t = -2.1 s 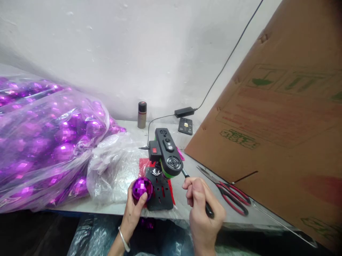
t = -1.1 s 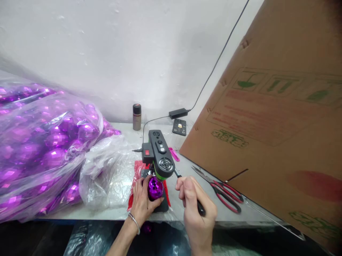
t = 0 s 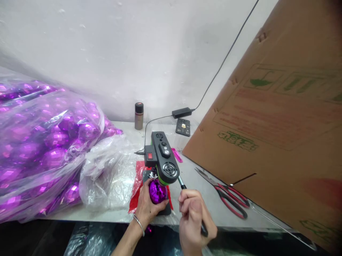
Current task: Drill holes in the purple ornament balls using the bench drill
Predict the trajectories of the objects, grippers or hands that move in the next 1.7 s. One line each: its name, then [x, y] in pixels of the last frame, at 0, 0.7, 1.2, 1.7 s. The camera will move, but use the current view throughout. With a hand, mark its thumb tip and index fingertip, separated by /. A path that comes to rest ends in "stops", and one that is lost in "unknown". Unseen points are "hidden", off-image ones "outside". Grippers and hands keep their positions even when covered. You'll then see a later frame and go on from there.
bench drill lever handle: [196, 212] [193, 212] [193, 212] [186, 213]

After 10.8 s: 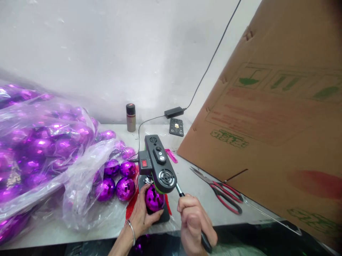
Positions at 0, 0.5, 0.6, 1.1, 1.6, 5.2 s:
bench drill lever handle: [195, 223] [194, 222] [194, 222] [192, 216] [185, 216] [187, 209]
purple ornament ball: [125, 189] [125, 189] [125, 189] [125, 189] [125, 189] [145, 196]
left hand: [159, 210]/[149, 186] [160, 210]/[150, 186] [160, 210]/[150, 186] [160, 209]/[150, 185] [161, 209]/[151, 184] [150, 202]/[136, 187]
right hand: [188, 213]/[179, 224] [187, 211]/[180, 225] [188, 211]/[180, 226] [187, 208]/[179, 223] [185, 213]/[176, 226] outside/[150, 245]

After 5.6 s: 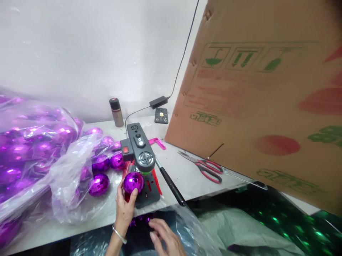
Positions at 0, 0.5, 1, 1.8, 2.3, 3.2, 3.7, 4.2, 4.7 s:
bench drill lever handle: [171, 185] [171, 185] [170, 186] [170, 189] [168, 184] [168, 189] [170, 193] [169, 189] [167, 191]
purple ornament ball: [134, 183] [136, 184] [143, 183] [146, 186] [147, 187] [147, 186] [147, 185] [147, 183] [150, 227]
left hand: [134, 186]/[126, 178] [140, 187]/[128, 177] [149, 188]/[136, 174] [150, 191]/[137, 177] [150, 193]/[138, 178] [150, 192]/[138, 177] [150, 191]/[139, 177] [151, 190]/[140, 174] [141, 230]/[134, 212]
right hand: [151, 234]/[145, 226] [152, 234]/[147, 227] [179, 210]/[172, 200] [164, 176]/[159, 187] [171, 187]/[163, 200] [171, 188]/[163, 202] [170, 188]/[165, 203] [171, 177]/[165, 197] [169, 181]/[165, 201]

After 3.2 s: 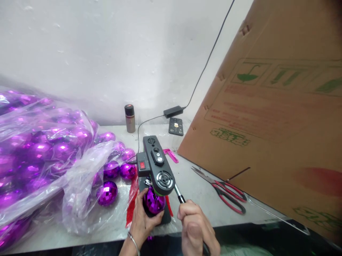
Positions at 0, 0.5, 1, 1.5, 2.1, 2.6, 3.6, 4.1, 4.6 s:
bench drill lever handle: [194, 225] [193, 227] [195, 226] [192, 227] [196, 224] [200, 220] [200, 221] [195, 223] [193, 225]
purple ornament ball: [155, 201] [155, 200] [155, 198] [156, 253] hidden hidden hidden hidden hidden
purple ornament ball: [107, 193] [107, 193] [107, 193] [107, 193] [123, 189] [149, 200] [154, 200] stops
left hand: [158, 209]/[146, 189] [158, 208]/[147, 189] [159, 207]/[148, 187] [147, 254]/[139, 230] [122, 189]/[117, 179] [152, 205]/[140, 188] [161, 209]/[147, 188] stops
right hand: [193, 220]/[181, 233] [189, 216]/[181, 233] [192, 205]/[184, 228] [191, 210]/[184, 234] [190, 205]/[185, 230] [190, 202]/[183, 224] [191, 205]/[184, 228] [194, 217]/[183, 239] [190, 217]/[182, 235]

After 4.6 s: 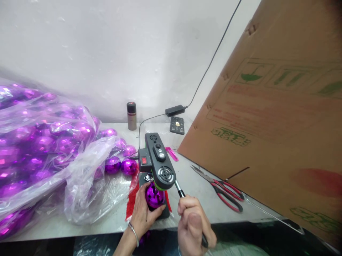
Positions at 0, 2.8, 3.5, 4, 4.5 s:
bench drill lever handle: [193, 218] [196, 214] [198, 211] [198, 212] [194, 217]
purple ornament ball: [129, 167] [130, 172] [150, 196] [153, 195] [155, 195]
left hand: [160, 203]/[149, 184] [126, 165]/[124, 162] [155, 203]/[142, 185] [159, 202]/[148, 183] [161, 203]/[150, 182]
right hand: [189, 211]/[181, 228] [190, 200]/[184, 224] [193, 195]/[186, 219] [191, 195]/[184, 219] [189, 208]/[182, 227]

